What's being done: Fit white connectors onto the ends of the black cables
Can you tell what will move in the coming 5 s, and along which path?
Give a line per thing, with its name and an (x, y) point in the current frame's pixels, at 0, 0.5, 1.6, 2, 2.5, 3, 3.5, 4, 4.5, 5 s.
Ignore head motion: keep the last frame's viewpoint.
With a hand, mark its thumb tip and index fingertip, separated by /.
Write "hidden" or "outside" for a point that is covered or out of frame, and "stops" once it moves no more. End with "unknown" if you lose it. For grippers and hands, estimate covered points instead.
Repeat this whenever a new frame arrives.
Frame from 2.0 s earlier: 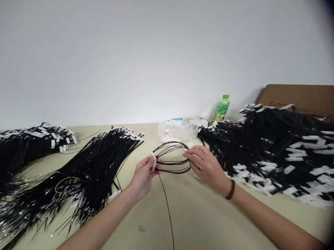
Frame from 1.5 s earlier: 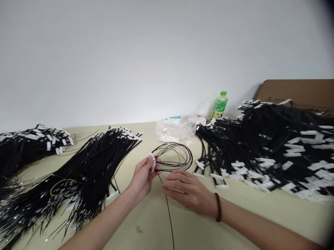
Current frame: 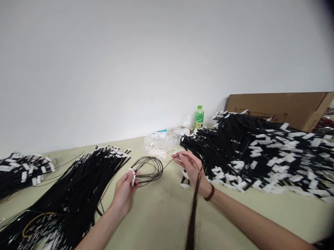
black cable harness with white connectors: (148, 170) (156, 180) (162, 176) (159, 179) (162, 178) (162, 176) (161, 172) (163, 167) (165, 168) (166, 188)
left hand: (135, 170)/(138, 174) (146, 174)/(145, 182) (143, 187)/(143, 176) (138, 182)/(146, 185) (151, 190)/(157, 188) (143, 190)/(148, 182) (151, 174)/(151, 165) (158, 155)/(153, 160) (159, 157)/(156, 160) (150, 166)/(150, 167)
right hand: (182, 154)/(177, 155) (171, 174)/(163, 175) (175, 165)/(173, 169) (169, 178)/(163, 179) (167, 182)/(167, 189) (175, 161)/(173, 165) (170, 173)/(167, 178) (171, 169)/(168, 171) (171, 166)/(168, 169) (174, 164)/(171, 166)

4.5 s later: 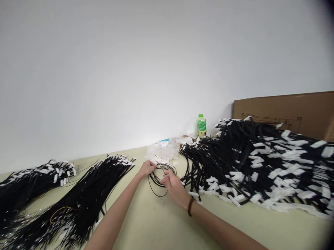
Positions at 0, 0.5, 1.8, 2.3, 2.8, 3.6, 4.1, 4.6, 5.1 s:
black cable harness with white connectors: (162, 176) (159, 196) (160, 191) (162, 191) (156, 185) (147, 179) (150, 182) stops
left hand: (158, 166)/(155, 169) (147, 173)/(148, 174) (149, 183)/(152, 187) (152, 185)/(153, 188) (148, 182)/(149, 184) (139, 177)/(142, 175) (139, 177)/(145, 177) (139, 177)/(146, 178) (140, 179)/(147, 179)
right hand: (165, 175)/(163, 177) (164, 172)/(163, 174) (157, 196)/(156, 197) (156, 195)/(156, 197) (159, 180)/(159, 184) (141, 178)/(143, 183) (147, 181)/(149, 187) (148, 182)/(149, 188) (149, 183)/(149, 189)

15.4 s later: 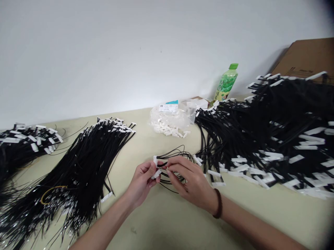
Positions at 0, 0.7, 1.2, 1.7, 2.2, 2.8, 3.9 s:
black cable harness with white connectors: (170, 169) (171, 170) (172, 172) (172, 174) (173, 178) stops

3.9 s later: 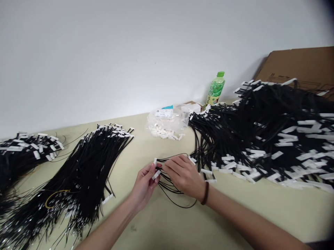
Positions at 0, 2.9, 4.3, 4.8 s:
black cable harness with a white connector: hidden hidden (66, 149) (68, 185)
left hand: (156, 164)/(162, 167) (91, 202)/(102, 182) (72, 133)/(76, 137) unknown

